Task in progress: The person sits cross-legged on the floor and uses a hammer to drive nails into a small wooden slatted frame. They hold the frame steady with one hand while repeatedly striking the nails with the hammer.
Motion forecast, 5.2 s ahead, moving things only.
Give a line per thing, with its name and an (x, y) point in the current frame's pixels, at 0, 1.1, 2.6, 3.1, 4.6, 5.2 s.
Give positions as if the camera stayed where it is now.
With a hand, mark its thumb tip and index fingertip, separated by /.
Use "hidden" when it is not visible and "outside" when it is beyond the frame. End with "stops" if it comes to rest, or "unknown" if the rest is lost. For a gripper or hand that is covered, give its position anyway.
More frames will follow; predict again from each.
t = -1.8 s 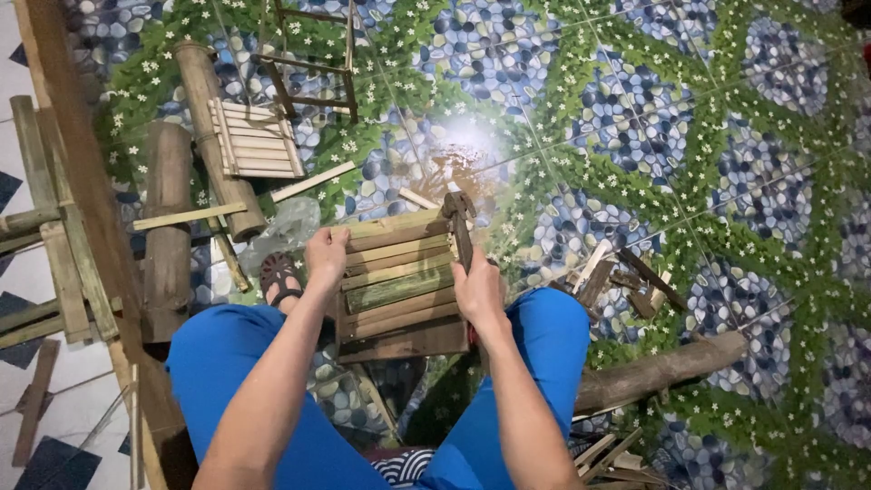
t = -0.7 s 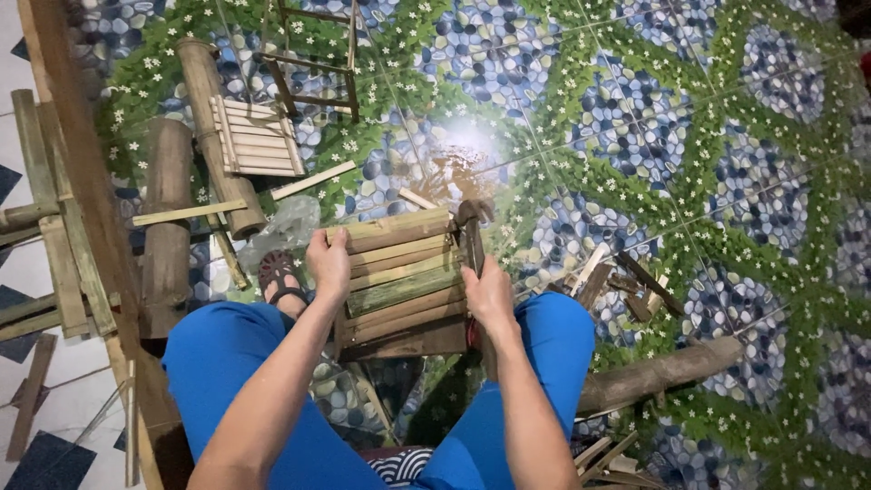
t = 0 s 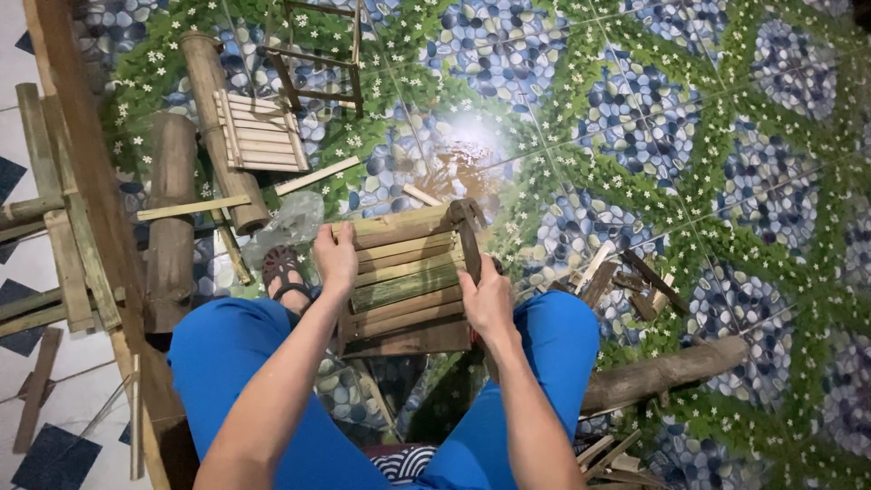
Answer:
claw hammer: (471, 253) (473, 257) (469, 261) (475, 260) (484, 274) (496, 291)
left hand: (347, 224)/(337, 226) (351, 226)/(341, 229) (350, 222)/(342, 228) (352, 217)/(333, 221) (361, 236)/(338, 226) (378, 272)/(355, 265)
right hand: (454, 274)/(464, 265) (459, 279)/(469, 267) (460, 284)/(469, 270) (460, 284)/(471, 268) (471, 296)/(477, 289) (490, 308)/(494, 310)

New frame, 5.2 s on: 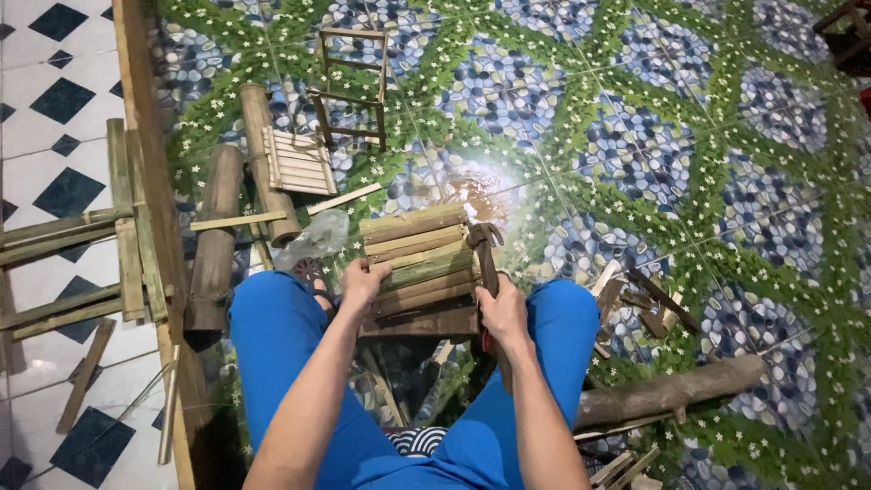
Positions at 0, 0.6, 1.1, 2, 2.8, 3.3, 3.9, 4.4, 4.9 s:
bamboo slatted frame with a green slat: (421, 260) (423, 259) (421, 259) (422, 260) (423, 260) (421, 256) (422, 256) (419, 249) (406, 244)
left hand: (389, 265)/(370, 262) (385, 260)/(375, 256) (385, 261)/(376, 258) (388, 267)/(379, 258) (385, 271)/(369, 255) (388, 268)/(365, 250) (384, 269)/(374, 268) (383, 256)/(369, 248) (374, 256)/(361, 252)

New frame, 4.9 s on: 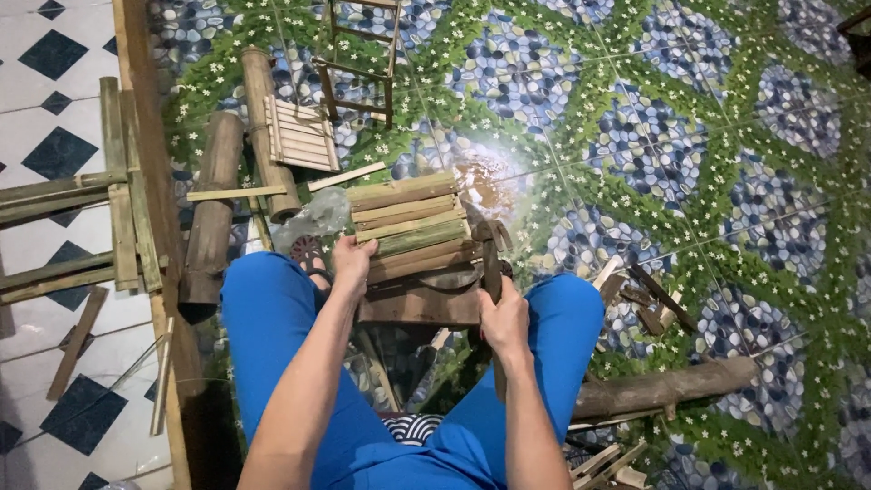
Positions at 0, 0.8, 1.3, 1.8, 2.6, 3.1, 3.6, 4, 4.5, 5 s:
claw hammer: (491, 271) (491, 273) (490, 275) (485, 280) (488, 264) (487, 253) (494, 256) (487, 254) (487, 239) (481, 228)
bamboo slatted frame with a green slat: (411, 229) (411, 226) (412, 226) (413, 226) (413, 224) (414, 228) (422, 238) stops
left hand: (378, 239)/(364, 235) (374, 240)/(359, 232) (376, 240)/(361, 233) (376, 239)/(360, 232) (376, 238)/(360, 231) (374, 237)/(359, 230) (381, 241)/(373, 235) (384, 249)/(377, 246) stops
right hand: (481, 289)/(486, 283) (483, 295)/(489, 287) (486, 301)/(492, 290) (479, 311)/(494, 288) (481, 291)/(485, 288) (479, 268)/(485, 270) (486, 274)/(488, 274) (475, 271)/(484, 266) (473, 253)/(481, 250) (472, 244)/(477, 239)

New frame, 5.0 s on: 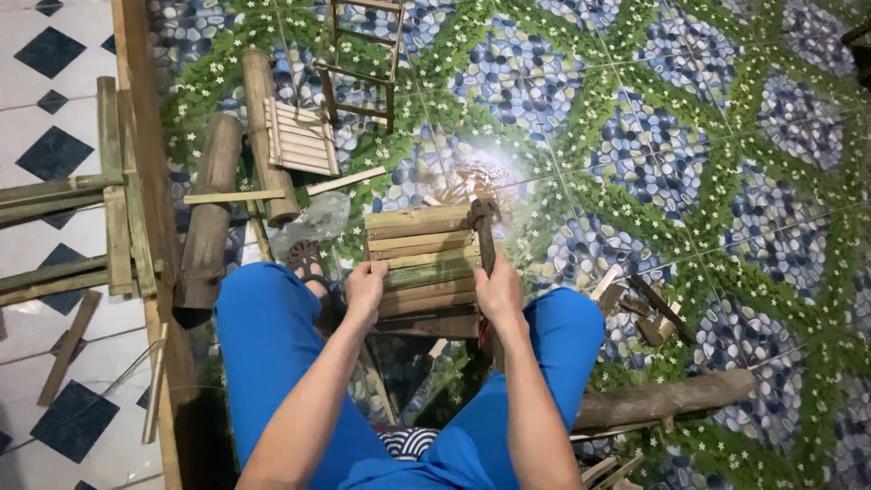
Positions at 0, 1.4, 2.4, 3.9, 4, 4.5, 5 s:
left hand: (384, 262)/(381, 264) (382, 219)/(370, 227) (382, 228)/(368, 231) (383, 220)/(376, 225) (380, 221)/(373, 227) (370, 226)/(372, 223) (367, 217)/(368, 219)

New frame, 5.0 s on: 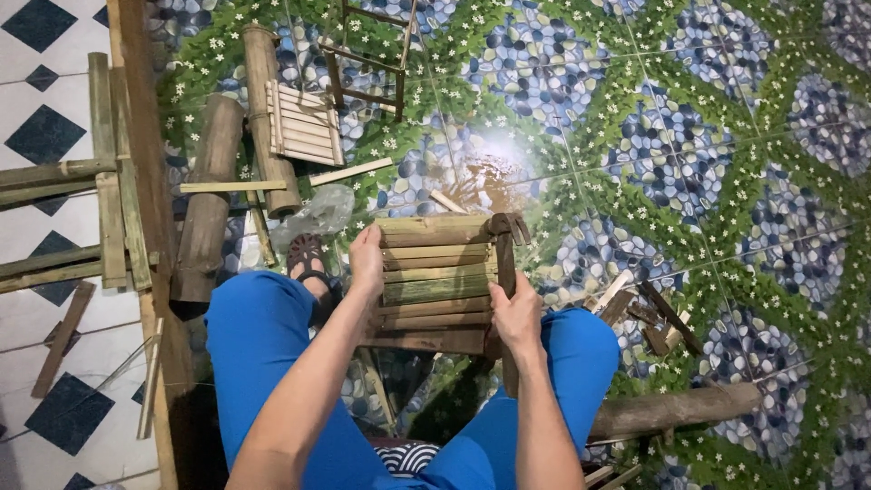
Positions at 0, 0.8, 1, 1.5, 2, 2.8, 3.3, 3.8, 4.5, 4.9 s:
claw hammer: (506, 268) (510, 269) (507, 270) (502, 275) (502, 286) (510, 301) (513, 299) stops
bamboo slatted frame with a green slat: (434, 274) (435, 274) (433, 275) (435, 273) (442, 268) (445, 268) (445, 268) (449, 268) (448, 263) (427, 252)
left hand: (375, 226)/(377, 225) (385, 235)/(383, 231) (383, 234)/(382, 230) (394, 234)/(383, 225) (393, 240)/(381, 240) (410, 268)/(392, 249) (409, 266)/(391, 246) (406, 256)/(391, 237) (407, 249)/(393, 227) (383, 236)/(373, 222)
right hand: (496, 285)/(497, 288) (500, 284)/(501, 282) (499, 284)/(500, 283) (488, 295)/(497, 283) (492, 306)/(494, 304) (495, 325)/(505, 312) (497, 321)/(506, 318) (507, 321)/(509, 324) stops

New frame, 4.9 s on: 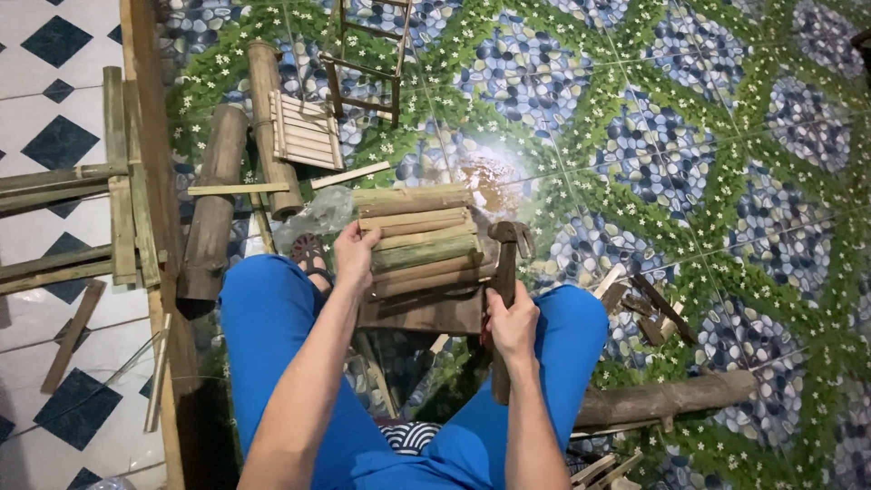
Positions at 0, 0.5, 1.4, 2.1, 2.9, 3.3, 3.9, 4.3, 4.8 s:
claw hammer: (505, 276) (492, 276) (497, 288) (499, 288) (503, 300) (505, 298) (490, 280) (494, 261) (481, 232)
left hand: (379, 226)/(369, 214) (391, 241)/(364, 211) stops
right hand: (494, 294)/(495, 296) (479, 293)/(487, 283) (488, 308)/(489, 308) (489, 310)/(490, 310) (490, 321)/(490, 323) (492, 318)/(492, 323) (476, 300)/(485, 289) (484, 275)/(489, 276) (471, 250)/(481, 241)

